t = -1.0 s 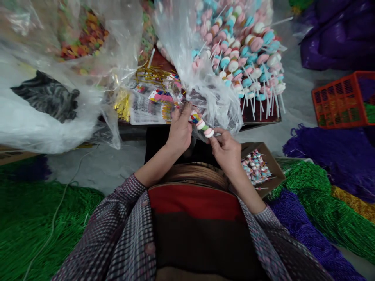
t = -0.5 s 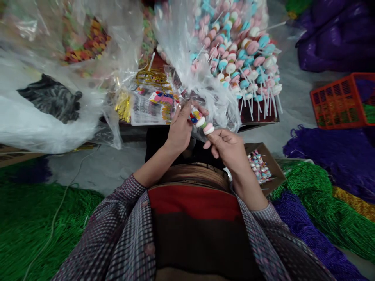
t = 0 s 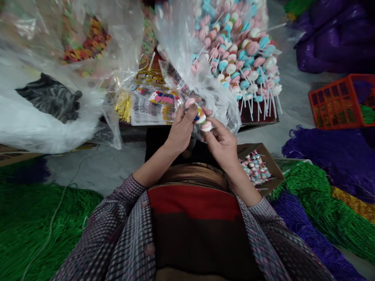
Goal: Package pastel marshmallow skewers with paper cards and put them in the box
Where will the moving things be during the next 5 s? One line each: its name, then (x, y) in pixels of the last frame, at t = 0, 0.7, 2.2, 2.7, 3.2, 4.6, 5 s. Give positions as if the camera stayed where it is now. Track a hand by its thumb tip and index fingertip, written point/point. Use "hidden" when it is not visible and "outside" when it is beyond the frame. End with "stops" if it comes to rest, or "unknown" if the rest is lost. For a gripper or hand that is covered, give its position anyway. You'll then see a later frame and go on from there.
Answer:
pastel marshmallow skewer: (198, 116) (193, 120) (188, 115) (181, 110) (192, 96) (193, 89) (217, 115)
clear printed candy wrapper: (187, 104) (188, 114) (184, 107) (176, 104) (190, 90) (193, 84) (218, 112)
left hand: (196, 100)/(200, 100) (190, 98)/(193, 109) (192, 99)/(194, 105) (189, 98)/(189, 107) (199, 115)/(197, 121) (201, 107)/(198, 118) (218, 131)/(209, 140)
right hand: (204, 130)/(204, 118) (199, 132)/(193, 133) (194, 134)/(188, 133) (195, 133)/(190, 136) (200, 129)/(191, 130) (194, 129)/(190, 138) (218, 109)/(204, 103)

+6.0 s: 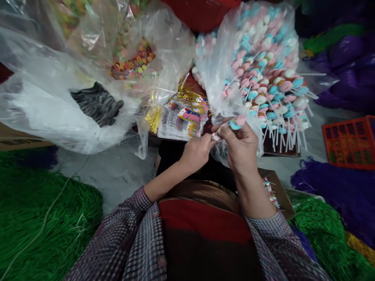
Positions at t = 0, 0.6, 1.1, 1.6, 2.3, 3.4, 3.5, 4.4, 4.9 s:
pastel marshmallow skewer: (227, 129) (164, 104) (164, 106) (165, 107) (170, 105) (199, 103) (199, 103) (217, 147) (206, 118)
clear printed candy wrapper: (231, 126) (162, 100) (163, 103) (164, 104) (168, 101) (200, 100) (200, 100) (219, 146) (207, 113)
gold twist tie: hidden hidden hidden (198, 99) (208, 96) (197, 120) (197, 120) (201, 146) (200, 133)
left hand: (215, 141)/(208, 144) (172, 114)/(175, 125) (170, 113)/(174, 125) (170, 115)/(174, 125) (175, 113)/(179, 123) unknown
right hand: (221, 125)/(221, 124) (192, 106)/(192, 107) (194, 100)/(191, 102) (196, 99)/(193, 103) (195, 99)/(201, 108) (199, 121)/(197, 127) (199, 121)/(198, 127) (200, 152)/(190, 135) (203, 132)/(202, 137)

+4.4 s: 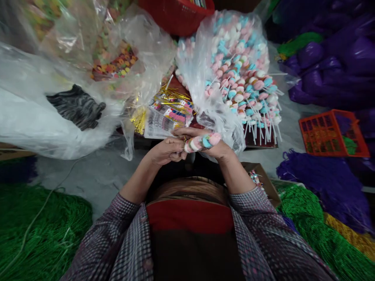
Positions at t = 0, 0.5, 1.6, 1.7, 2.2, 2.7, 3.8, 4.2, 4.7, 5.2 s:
pastel marshmallow skewer: (199, 143) (188, 116) (180, 134) (187, 120) (185, 114) (182, 140) (194, 138) (188, 131) (187, 130) (195, 128)
clear printed candy wrapper: (202, 142) (189, 112) (181, 137) (187, 120) (186, 112) (182, 143) (195, 141) (189, 132) (189, 131) (198, 128)
gold twist tie: (185, 143) (184, 131) (184, 127) (192, 119) (185, 122) (186, 128) hidden hidden hidden hidden
left hand: (187, 147)/(181, 155) (183, 124)/(182, 141) (140, 99)/(178, 101) (141, 102)/(182, 114) (184, 125)/(186, 130) (180, 116)/(191, 128) (186, 119)/(187, 121) (176, 116)/(181, 117) (177, 119)/(177, 118) (185, 122)/(184, 125)
right hand: (183, 149)/(174, 133) (187, 130)/(186, 135) (190, 125)/(185, 127) (194, 119)/(190, 122) (189, 120)/(185, 122) (189, 127)/(185, 130) (202, 124)/(196, 120) (201, 142)/(197, 133) (198, 141)/(196, 129) (209, 132)/(210, 116)

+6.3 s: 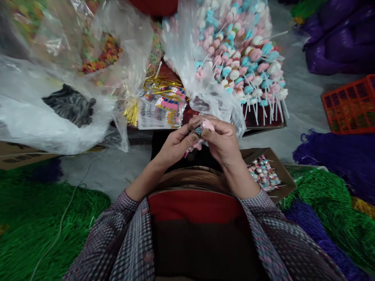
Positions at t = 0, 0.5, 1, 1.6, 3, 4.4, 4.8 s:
pastel marshmallow skewer: (199, 133) (199, 135) (209, 139) (212, 141) (282, 172) hidden hidden
clear printed candy wrapper: (199, 131) (198, 135) (208, 139) (211, 141) (282, 172) hidden hidden
left hand: (196, 136)/(205, 128) (195, 135)/(201, 128) (202, 139)/(205, 136) (208, 141)/(210, 135) (247, 138)/(252, 134) (235, 137)/(238, 136) (205, 120)/(207, 122)
right hand: (200, 131)/(193, 128) (197, 135)/(190, 130) (213, 148)/(197, 134) (213, 150)/(201, 137) (302, 169)/(288, 169) (286, 145)/(284, 141) (259, 120)/(254, 114)

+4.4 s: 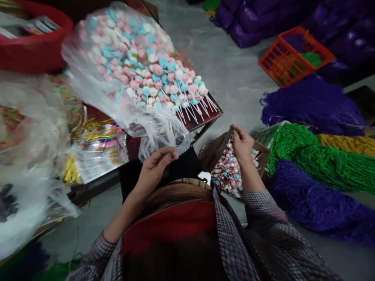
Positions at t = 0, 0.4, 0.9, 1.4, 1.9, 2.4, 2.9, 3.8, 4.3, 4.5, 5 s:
clear printed candy wrapper: hidden hidden (111, 137) (111, 143) (114, 143) (116, 142) (124, 152) (131, 153) (116, 153) (116, 155) (94, 151)
pastel marshmallow skewer: hidden hidden hidden hidden hidden hidden hidden hidden hidden (126, 62) (119, 70)
left hand: (170, 154)/(175, 151) (138, 152)/(145, 150) (110, 143)/(110, 142) (97, 145)/(98, 145) (95, 144)/(98, 147) (111, 156)/(111, 149) (125, 158)/(126, 162) (129, 154)/(131, 166) (105, 154)/(117, 157) (109, 156)/(116, 156) (92, 152)/(100, 150)
right hand: (232, 130)/(230, 126) (179, 133)/(174, 129) (159, 150)/(153, 147) (148, 159)/(140, 158) (134, 159)/(133, 157) (114, 146)/(128, 146) (118, 158)/(126, 148) (118, 146)/(151, 153) (103, 68)/(114, 74) (113, 64)/(120, 68) (113, 70)/(118, 80)

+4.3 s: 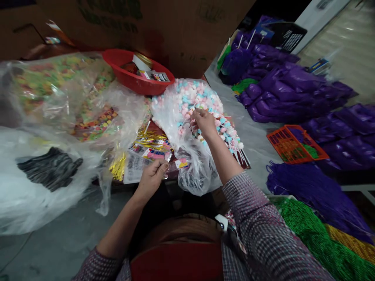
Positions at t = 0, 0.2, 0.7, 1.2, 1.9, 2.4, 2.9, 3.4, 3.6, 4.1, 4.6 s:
clear printed candy wrapper: (172, 165) (170, 167) (157, 157) (161, 152) (166, 164) (169, 168) (172, 170) (178, 170) (184, 166) (178, 155) (180, 146)
pastel marshmallow skewer: hidden (197, 107) (197, 112) (197, 133) (199, 162) (200, 166) (200, 173) (195, 171) (196, 166) (196, 164) (188, 157)
left hand: (168, 164)/(167, 169) (166, 166)/(167, 168) (158, 158)/(158, 158) (159, 155)/(159, 154) (164, 166)/(166, 166) (166, 167)/(167, 167) (168, 166)/(170, 166) (175, 167)/(178, 168) (180, 159)/(177, 147) (196, 159)/(205, 140) (203, 157)/(200, 157)
right hand: (191, 108)/(192, 112) (189, 105)/(190, 108) (192, 110)/(191, 116) (203, 154)/(203, 153) (220, 167)/(216, 166) (223, 171)/(219, 170) (223, 174)/(221, 174) (217, 178)/(214, 177) (214, 176)/(211, 176) (207, 177)/(201, 176) (196, 180)/(192, 180)

